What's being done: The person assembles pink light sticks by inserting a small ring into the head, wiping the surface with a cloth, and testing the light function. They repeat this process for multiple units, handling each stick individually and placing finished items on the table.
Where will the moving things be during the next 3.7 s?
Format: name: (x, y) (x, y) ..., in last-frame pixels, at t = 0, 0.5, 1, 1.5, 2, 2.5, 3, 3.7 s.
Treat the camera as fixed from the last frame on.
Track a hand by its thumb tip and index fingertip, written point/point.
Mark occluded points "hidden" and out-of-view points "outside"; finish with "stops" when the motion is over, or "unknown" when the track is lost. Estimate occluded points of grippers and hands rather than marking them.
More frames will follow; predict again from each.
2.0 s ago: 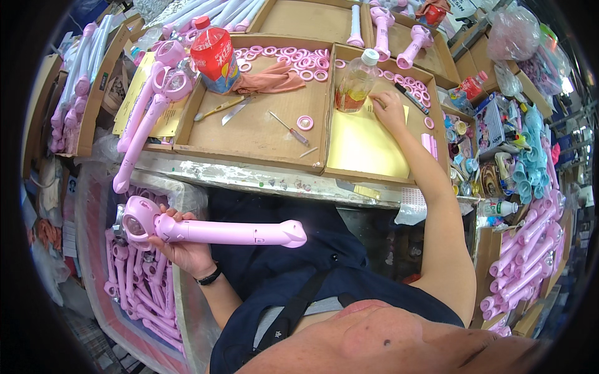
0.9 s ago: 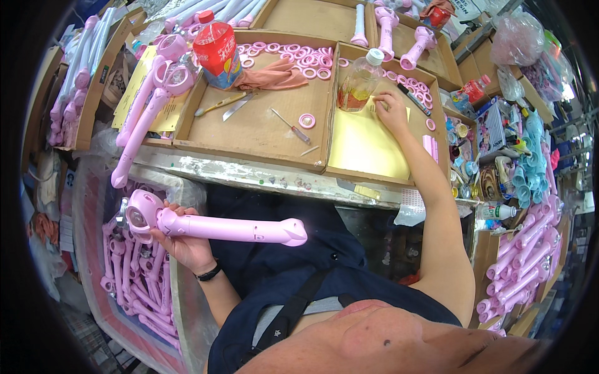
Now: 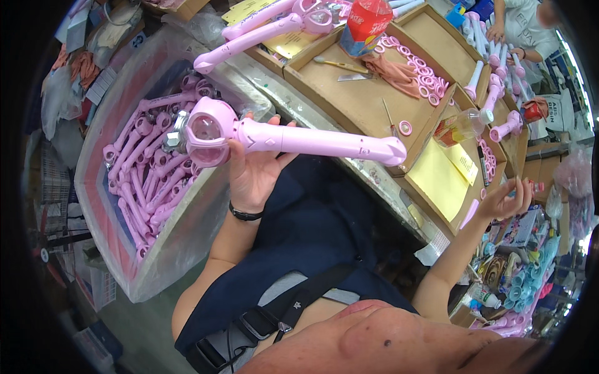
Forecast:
pink light stick: (284, 139) (283, 155) (281, 157) (282, 156) (277, 155) (320, 68) (299, 99) (313, 116)
clear printed sticker: hidden (341, 160) (338, 160) (338, 163) (331, 162) (324, 118) hidden hidden
left hand: (227, 144)/(252, 113) (233, 162)/(259, 132) (231, 159)/(257, 133) (234, 160)/(258, 130) (227, 163)/(251, 127) (310, 113)/(275, 70) (307, 102)/(331, 152) (323, 143)/(328, 120)
right hand: (511, 179)/(516, 179) (360, 159)/(360, 154) (356, 159)/(356, 155) (355, 159)/(357, 156) (351, 159)/(381, 145) (319, 158)/(341, 140) (310, 214)/(303, 195) (331, 206)/(304, 195)

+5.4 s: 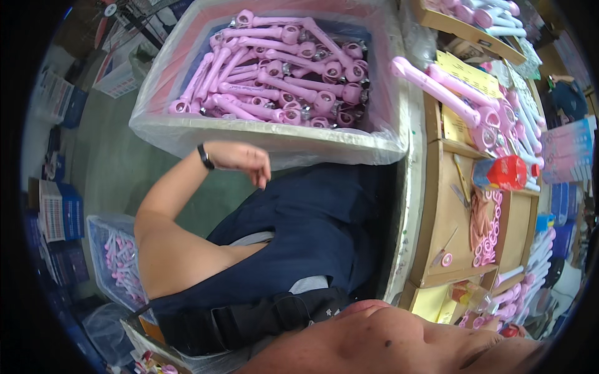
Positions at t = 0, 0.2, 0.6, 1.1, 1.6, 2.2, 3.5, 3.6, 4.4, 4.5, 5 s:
pink light stick: hidden hidden hidden (285, 94) (280, 49) (424, 233) (433, 242) (423, 248) (382, 169) stops
salmon-colored cloth: (480, 215) (480, 215) (480, 215) (480, 215) (500, 213) (494, 275) (404, 220) (445, 228) (365, 250) stops
left hand: (261, 162)/(265, 176) (286, 82)/(286, 90) (282, 95)/(287, 86) (247, 97)/(256, 84) (244, 118)/(251, 95) (363, 254)/(379, 242) (355, 239)/(374, 224) (356, 242)/(379, 229) (340, 112)/(402, 124) (343, 111)/(400, 124) (418, 159)/(427, 147)
right hand: (502, 305)/(498, 305) (487, 330)/(485, 332) outside (482, 234)/(488, 230) (509, 232)/(510, 227) (540, 272)/(534, 264) (435, 230)/(433, 223) (467, 249)/(465, 234) (359, 252)/(380, 243) (378, 255)/(391, 248) (398, 255)/(388, 239)

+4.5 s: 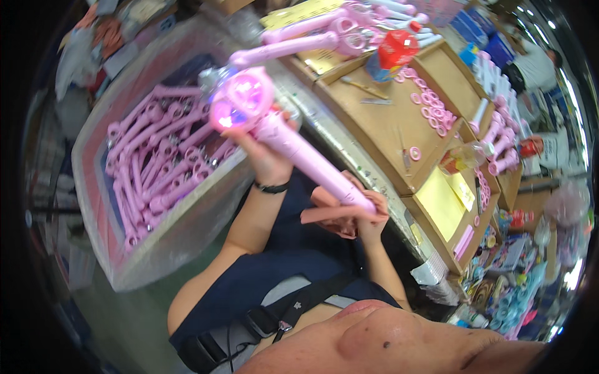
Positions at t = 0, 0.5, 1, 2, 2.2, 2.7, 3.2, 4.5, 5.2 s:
pink light stick: (290, 145) (288, 147) (322, 168) (334, 169) (337, 175) (345, 195) (333, 187) (285, 165) (330, 192)
salmon-colored cloth: (339, 211) (345, 213) (374, 109) (365, 171) (406, 149) (373, 128) (406, 159) (401, 123) (401, 123)
left hand: (219, 138)/(269, 103) (301, 115)/(303, 98) (338, 171)/(316, 119) (337, 186)/(330, 145) (339, 191)/(333, 148) (334, 225)/(349, 196) (350, 183)/(346, 167) (288, 137)/(305, 157) (328, 152)/(357, 177)
right hand: (355, 205)/(360, 191) (372, 189)/(353, 186) (367, 128)/(376, 103) (363, 148)/(377, 140) (399, 141)/(392, 128) (427, 163)/(373, 130) (402, 146)/(362, 138) (347, 169)/(354, 159) (364, 176)/(395, 150)

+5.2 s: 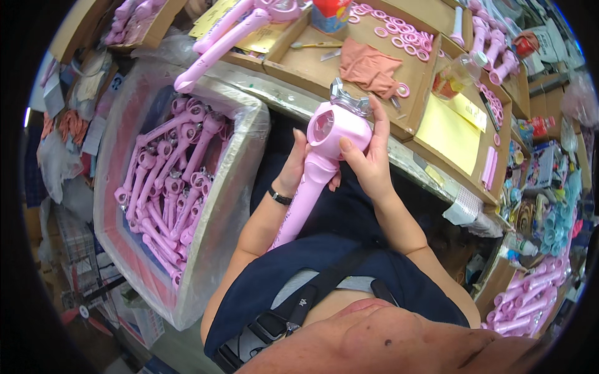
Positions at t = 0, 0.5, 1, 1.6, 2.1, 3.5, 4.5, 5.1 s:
pink light stick: (317, 170) (292, 167) (271, 166) (277, 169) (272, 173) (320, 163) (318, 163) (316, 166)
salmon-colored cloth: (369, 67) (369, 67) (369, 66) (378, 1) (404, 18) (343, 143) (362, 126) (345, 134)
red-labeled plastic bottle: (330, 13) (330, 13) (330, 13) (330, 13) outside hidden hidden hidden
left hand: (299, 131)/(343, 142) (263, 133)/(312, 137) (243, 139)/(285, 139) (256, 133)/(289, 129) (250, 137)/(282, 128) (310, 126)/(337, 137) (302, 127)/(337, 140) (297, 131)/(337, 145)
right hand: (342, 143)/(371, 99) (377, 84)/(376, 77) (364, 59)/(366, 53) outside outside (348, 159)/(345, 139) (347, 150)/(355, 115) (345, 160)/(343, 128)

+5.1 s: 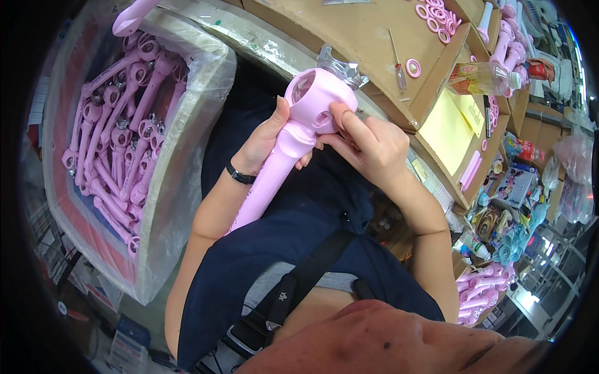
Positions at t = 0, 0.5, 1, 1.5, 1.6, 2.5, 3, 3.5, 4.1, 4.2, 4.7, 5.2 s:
pink light stick: (292, 145) (292, 148) (296, 155) (299, 153) (299, 153) (300, 157) (288, 157) (288, 166) (290, 173) (288, 175) (296, 194) (291, 179)
salmon-colored cloth: (341, 114) (308, 128) (352, 109) (347, 110) (336, 119) (356, 124) (357, 171) (341, 151) (323, 179) (345, 162) (345, 199) (329, 190)
left hand: (274, 95)/(322, 120) (281, 95)/(322, 127) (296, 102)/(326, 115) (289, 93)/(326, 130) (290, 94)/(327, 126) (298, 102)/(328, 122) (266, 98)/(326, 128) (259, 107)/(329, 133) (269, 116)/(334, 155) (261, 116)/(330, 148) (258, 144)/(326, 151) (286, 162)/(306, 118)
right hand: (330, 141)/(340, 106) (334, 140)/(316, 119) (340, 142)/(334, 110) (338, 146)/(326, 118) (338, 149)/(324, 125) (350, 137)/(350, 117) (362, 160)/(374, 139) (321, 171)/(334, 153) (323, 184)/(322, 173) (325, 180)/(334, 160) (309, 197)/(327, 187) (322, 190)/(327, 182)

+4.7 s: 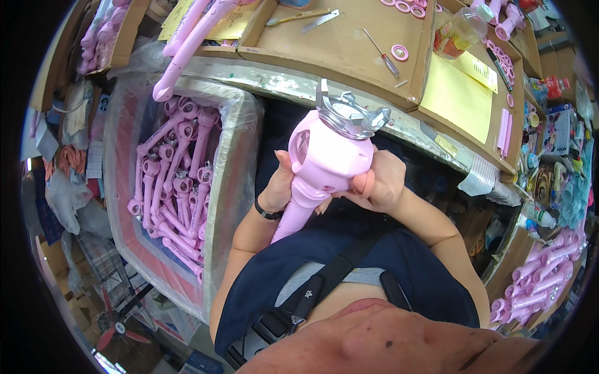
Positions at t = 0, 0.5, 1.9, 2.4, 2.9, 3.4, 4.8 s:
pink light stick: (314, 185) (309, 175) (263, 121) (226, 132) (229, 135) (226, 143) (310, 146)
salmon-colored cloth: (361, 183) (339, 176) (352, 159) (347, 167) (341, 168) (322, 190) (349, 42)
left hand: (269, 149)/(336, 147) (291, 156)/(315, 126) (232, 110)/(247, 85) (161, 130)/(187, 104) (166, 144)/(196, 92) (171, 158)/(191, 103) (305, 172)/(322, 118)
right hand: (331, 189)/(339, 174) (335, 178)/(331, 167) (347, 150)/(336, 122) (331, 198)/(346, 137) (344, 186)/(336, 142) (337, 169)/(307, 188) (363, 189)/(358, 169)

